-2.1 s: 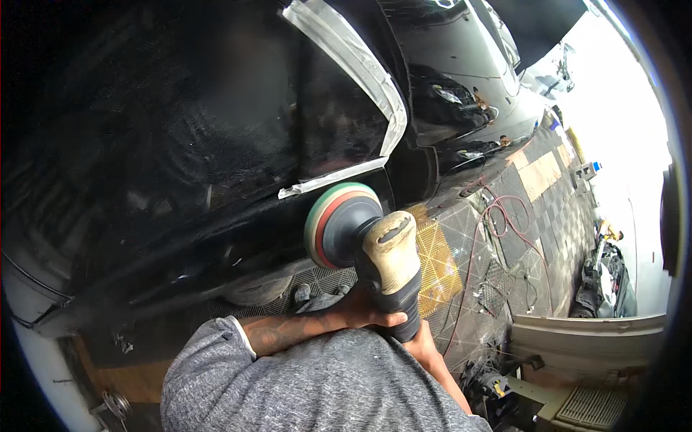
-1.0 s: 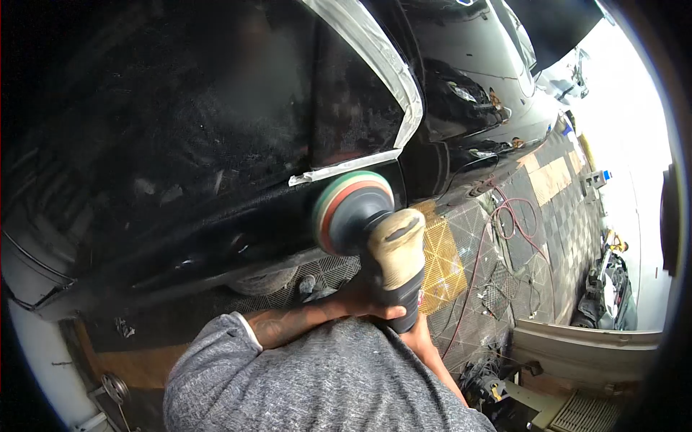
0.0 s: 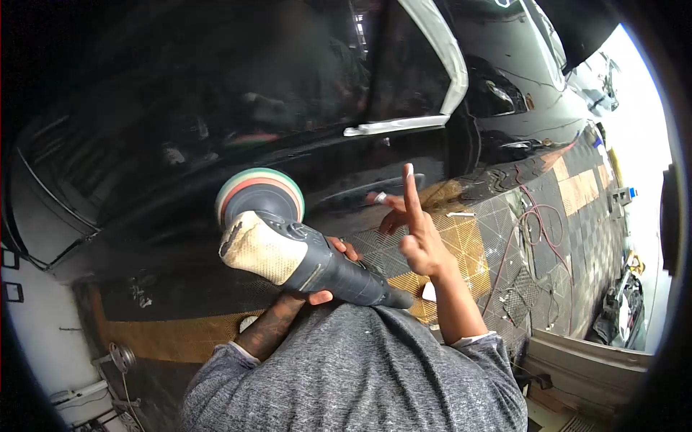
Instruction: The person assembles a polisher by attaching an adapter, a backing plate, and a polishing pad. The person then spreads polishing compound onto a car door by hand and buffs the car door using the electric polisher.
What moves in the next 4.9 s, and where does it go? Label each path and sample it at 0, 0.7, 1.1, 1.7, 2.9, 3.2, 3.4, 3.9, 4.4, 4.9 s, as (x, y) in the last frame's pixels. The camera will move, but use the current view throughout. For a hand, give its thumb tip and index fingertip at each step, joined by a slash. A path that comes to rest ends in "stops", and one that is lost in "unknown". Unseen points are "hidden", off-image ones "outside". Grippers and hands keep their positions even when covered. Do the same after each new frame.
electric polisher with green pad: (290, 254) (193, 277) (199, 281) (296, 231) (280, 236) (274, 233) (265, 237) (339, 222) (356, 222) (350, 221)
left hand: (335, 300)/(341, 247) (216, 318)/(231, 269) (219, 323)/(235, 278) (317, 306)/(338, 267) (255, 293)/(301, 268) (234, 293)/(290, 274) (239, 294)/(292, 281) (329, 281)/(376, 268) (355, 300)/(383, 269) (340, 305)/(361, 269)
right hand: (423, 241)/(408, 168) (323, 211)/(337, 194) (286, 245)/(294, 237) (336, 318)/(349, 289) (318, 407)/(347, 379) (312, 409)/(343, 387) (306, 412)/(336, 386) (361, 399)/(386, 371) (376, 358)/(388, 340) (337, 326)/(345, 313)

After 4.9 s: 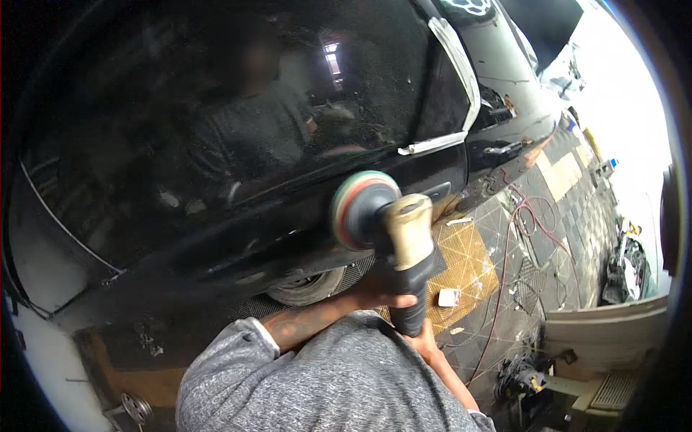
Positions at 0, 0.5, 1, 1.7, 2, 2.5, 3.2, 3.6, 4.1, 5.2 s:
electric polisher with green pad: (398, 232) (399, 234) (312, 265) (327, 266) (323, 270) (321, 268) (320, 265) (352, 245) (340, 247) (305, 279)
left hand: (412, 304)/(420, 270) (412, 296)/(414, 260) (342, 322)/(351, 286) (366, 314)/(380, 272) (369, 313)/(379, 273) (365, 313)/(374, 276) (361, 315)/(372, 275) (397, 303)/(406, 264) (382, 301)/(392, 261) (345, 325)/(361, 292)
right hand: (397, 331)/(400, 319) (382, 322)/(384, 307) (341, 333)/(347, 318) (366, 319)/(366, 306) (362, 318)/(361, 304) (348, 322)/(346, 308) (350, 321)/(349, 308) (383, 320)/(382, 309) (370, 312)/(367, 302) (327, 331)/(326, 320)

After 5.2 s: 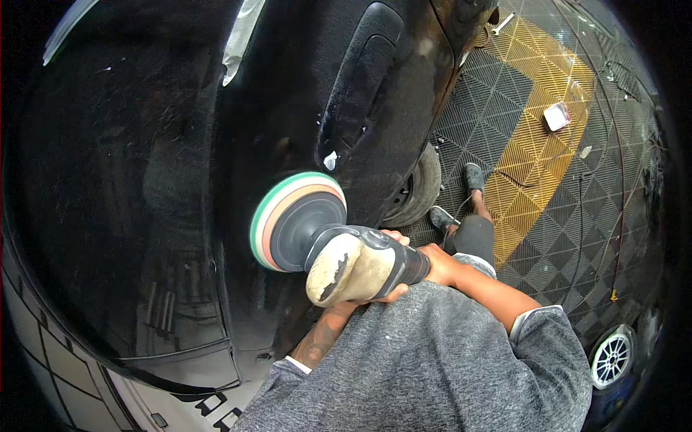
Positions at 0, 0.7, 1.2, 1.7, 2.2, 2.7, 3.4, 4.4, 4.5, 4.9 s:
electric polisher with green pad: (342, 254) (355, 235) (339, 252) (344, 251) (336, 249) (330, 251) (320, 250) (309, 243) (306, 250) (309, 242)
left hand: (406, 288)/(401, 240) (422, 286)/(418, 227) (408, 287)/(400, 235) (412, 291)/(402, 237) (408, 291)/(398, 234) (408, 290)/(398, 233) (404, 289)/(395, 229) (395, 288)/(385, 224) (396, 289)/(383, 223) (400, 284)/(391, 221)
right hand: (410, 283)/(409, 265) (417, 277)/(417, 259) (410, 283)/(409, 263) (412, 288)/(410, 268) (406, 289)/(404, 268) (405, 286)/(402, 265) (402, 283)/(397, 261) stops

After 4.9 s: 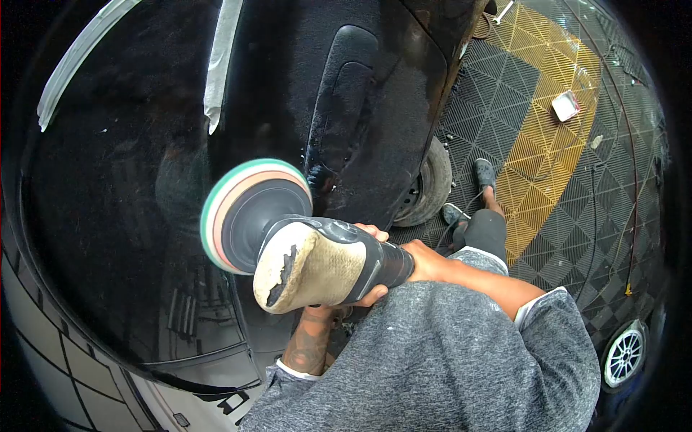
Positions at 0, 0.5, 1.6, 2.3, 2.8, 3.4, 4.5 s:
electric polisher with green pad: (306, 253) (303, 265) (294, 247) (299, 253) (299, 261) (309, 273) (300, 247)
left hand: (387, 291)/(376, 233) (383, 293)/(365, 232) (389, 284)/(375, 213) (388, 290)/(374, 217) (393, 291)/(377, 220) (387, 301)/(372, 244) (398, 287)/(383, 215)
right hand: (395, 283)/(393, 263) (399, 283)/(393, 261) (391, 279)/(382, 255) (391, 278)/(384, 259) (394, 279)/(385, 258) (398, 288)/(391, 271) (412, 276)/(405, 252)

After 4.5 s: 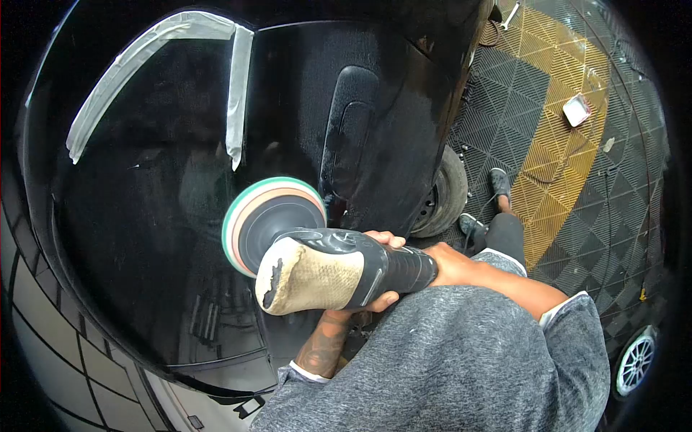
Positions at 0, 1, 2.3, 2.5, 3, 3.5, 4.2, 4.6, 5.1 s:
electric polisher with green pad: (316, 262) (344, 249) (320, 259) (318, 268) (357, 241) (402, 153) (412, 97) (396, 163) (414, 71)
left hand: (399, 300)/(386, 236) (420, 281)/(401, 214) (395, 236)/(376, 179) (402, 234)/(379, 176) (453, 225)/(418, 153) (506, 189)/(472, 111) (503, 158)/(477, 97) (474, 217)/(448, 154) (478, 173)/(455, 96)
right hand: (419, 289)/(413, 267) (459, 262)/(452, 238) (402, 271)/(387, 251) (407, 273)/(392, 257) (489, 231)/(471, 207) (529, 206)/(524, 181) (519, 189)/(516, 167) (495, 220)/(489, 191) (508, 204)/(499, 175)

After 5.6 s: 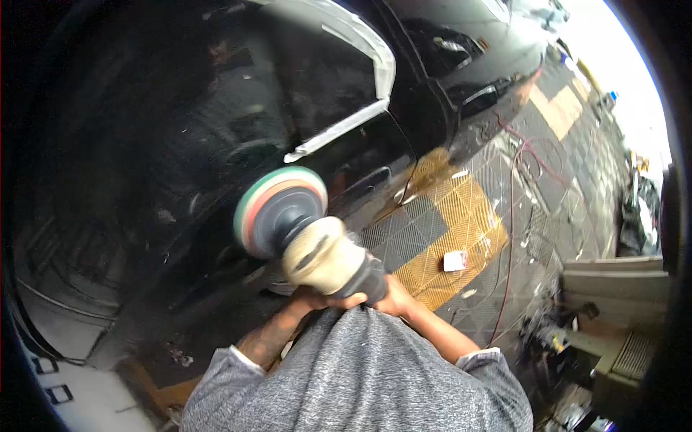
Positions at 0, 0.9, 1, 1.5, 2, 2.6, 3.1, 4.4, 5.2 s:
electric polisher with green pad: (314, 246) (267, 260) (270, 252) (282, 242) (302, 224) (367, 248) (395, 226) (402, 201) (335, 245)
left hand: (360, 300)/(363, 256) (339, 309)/(338, 262) (346, 301)/(345, 255) (358, 294)/(355, 247) (373, 285)/(374, 239) (430, 290)/(429, 245) (446, 276)/(442, 240) (422, 275)/(421, 240) (340, 327)/(347, 279)
right hand: (365, 302)/(364, 285) (307, 321)/(298, 307) (307, 316)/(300, 303) (315, 307)/(310, 294) (332, 302)/(326, 289) (422, 308)/(422, 294) (433, 299)/(432, 287) (398, 298)/(400, 281) (353, 327)/(360, 310)

